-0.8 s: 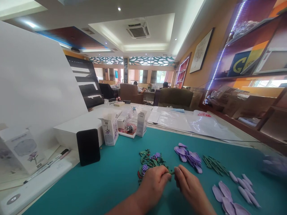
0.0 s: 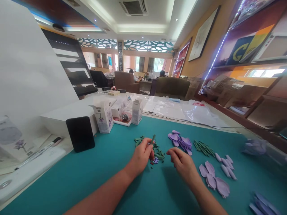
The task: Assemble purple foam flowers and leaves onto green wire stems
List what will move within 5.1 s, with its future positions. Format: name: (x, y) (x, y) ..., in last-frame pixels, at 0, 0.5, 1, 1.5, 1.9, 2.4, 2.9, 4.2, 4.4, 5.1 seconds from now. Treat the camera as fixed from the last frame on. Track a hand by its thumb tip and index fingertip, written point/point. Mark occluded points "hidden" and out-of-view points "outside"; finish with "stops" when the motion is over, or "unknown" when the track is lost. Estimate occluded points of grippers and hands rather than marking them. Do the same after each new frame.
green branched stem assembly: (152, 142) (147, 141) (149, 142) (151, 143) (159, 152) (160, 155) stops
left hand: (153, 146)/(155, 146) (149, 146)/(150, 143) (150, 148)/(152, 145) (153, 145)/(155, 147) (159, 152)/(161, 157) (161, 157)/(162, 163) (161, 158)/(161, 165) (162, 156)/(159, 164) stops
right hand: (169, 151)/(166, 156) (159, 168)/(151, 170) (160, 168)/(156, 172) (164, 167)/(160, 171) (164, 153)/(165, 158) (162, 152)/(165, 158) (161, 153)/(164, 159) (162, 153)/(163, 159) stops

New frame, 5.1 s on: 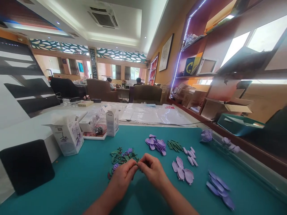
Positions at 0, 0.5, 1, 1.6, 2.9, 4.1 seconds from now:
right hand: (138, 164)/(140, 168) (171, 148)/(168, 147) (172, 153)/(171, 153) (172, 153)/(171, 155) (142, 161)/(142, 164) (138, 163)/(138, 164)

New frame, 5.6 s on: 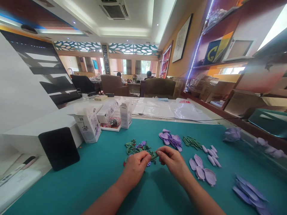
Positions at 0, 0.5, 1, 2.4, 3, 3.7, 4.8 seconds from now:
left hand: (151, 154)/(150, 165) (149, 154)/(152, 158) (149, 158)/(154, 154) (151, 157)/(154, 163) (152, 157)/(154, 165) stops
right hand: (157, 151)/(156, 156) (159, 150)/(156, 151) (160, 148)/(157, 150) (159, 154)/(155, 153) (158, 155)/(155, 155) (158, 154)/(154, 155) (160, 149)/(161, 149)

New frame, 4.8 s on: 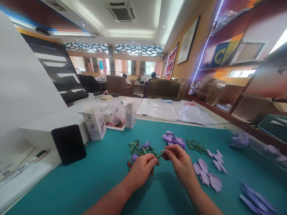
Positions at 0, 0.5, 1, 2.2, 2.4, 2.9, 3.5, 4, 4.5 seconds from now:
green branched stem assembly: (157, 159) (157, 159) (157, 158) (156, 158) (156, 158) (155, 157) (157, 158) (158, 158) (148, 160)
short green stem: (161, 155) (160, 155) (160, 155) (159, 155) (158, 156) (157, 155) (161, 153) (159, 155) (152, 153)
left hand: (156, 159)/(158, 167) (156, 160)/(156, 169) (158, 159)/(160, 167) (155, 160)/(160, 164) (154, 158)/(157, 166) (156, 157)/(154, 168) (157, 163)/(163, 160) (158, 156)/(160, 163) (152, 149)/(157, 158)
right hand: (165, 150)/(165, 150) (163, 151)/(163, 152) (164, 151)/(166, 152) (162, 153)/(163, 155) (161, 154)/(161, 156) (161, 153)/(159, 156) (166, 149)/(162, 148) (162, 152)/(160, 152) (167, 148)/(163, 147)

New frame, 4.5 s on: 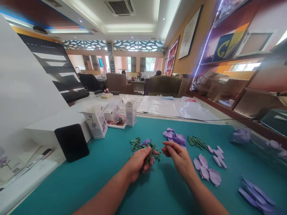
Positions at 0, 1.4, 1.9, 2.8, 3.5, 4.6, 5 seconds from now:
green branched stem assembly: (148, 157) (136, 151) (145, 151) (159, 155) stops
short green stem: (152, 150) (139, 137) (149, 143) hidden hidden hidden hidden
left hand: (152, 146)/(157, 154) (140, 139)/(143, 136) (149, 147)/(152, 145) (160, 157)/(162, 155) (160, 158)/(161, 157) (158, 154)/(160, 155) (158, 154)/(160, 155)
right hand: (167, 145)/(163, 144) (146, 173)/(142, 169) (150, 165)/(149, 170) (164, 148)/(162, 145) (161, 150)/(161, 151) (202, 144)/(196, 141) (193, 150)/(187, 143)

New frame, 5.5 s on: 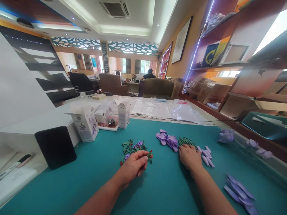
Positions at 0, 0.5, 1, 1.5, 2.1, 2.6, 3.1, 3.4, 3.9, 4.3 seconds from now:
short green stem: hidden hidden (184, 145) (158, 149) (157, 152) (156, 153) (154, 153) (153, 153) (152, 152) (151, 149)
left hand: (149, 156)/(151, 158) (149, 157)/(151, 157) (149, 158)/(151, 159) (149, 156)/(152, 156) (150, 159)/(153, 156) (148, 162)/(154, 157) (149, 160)/(153, 159) (148, 159)/(152, 161) (149, 158)/(149, 166) (148, 155)/(147, 163)
right hand: (180, 149)/(179, 150) (182, 151)/(181, 152) (187, 147)/(184, 146) (162, 148)/(160, 148) (160, 147)/(158, 148) (158, 147)/(158, 147) (156, 149)/(159, 148) (156, 149)/(158, 147) (153, 150)/(156, 149) (153, 153)/(153, 147)

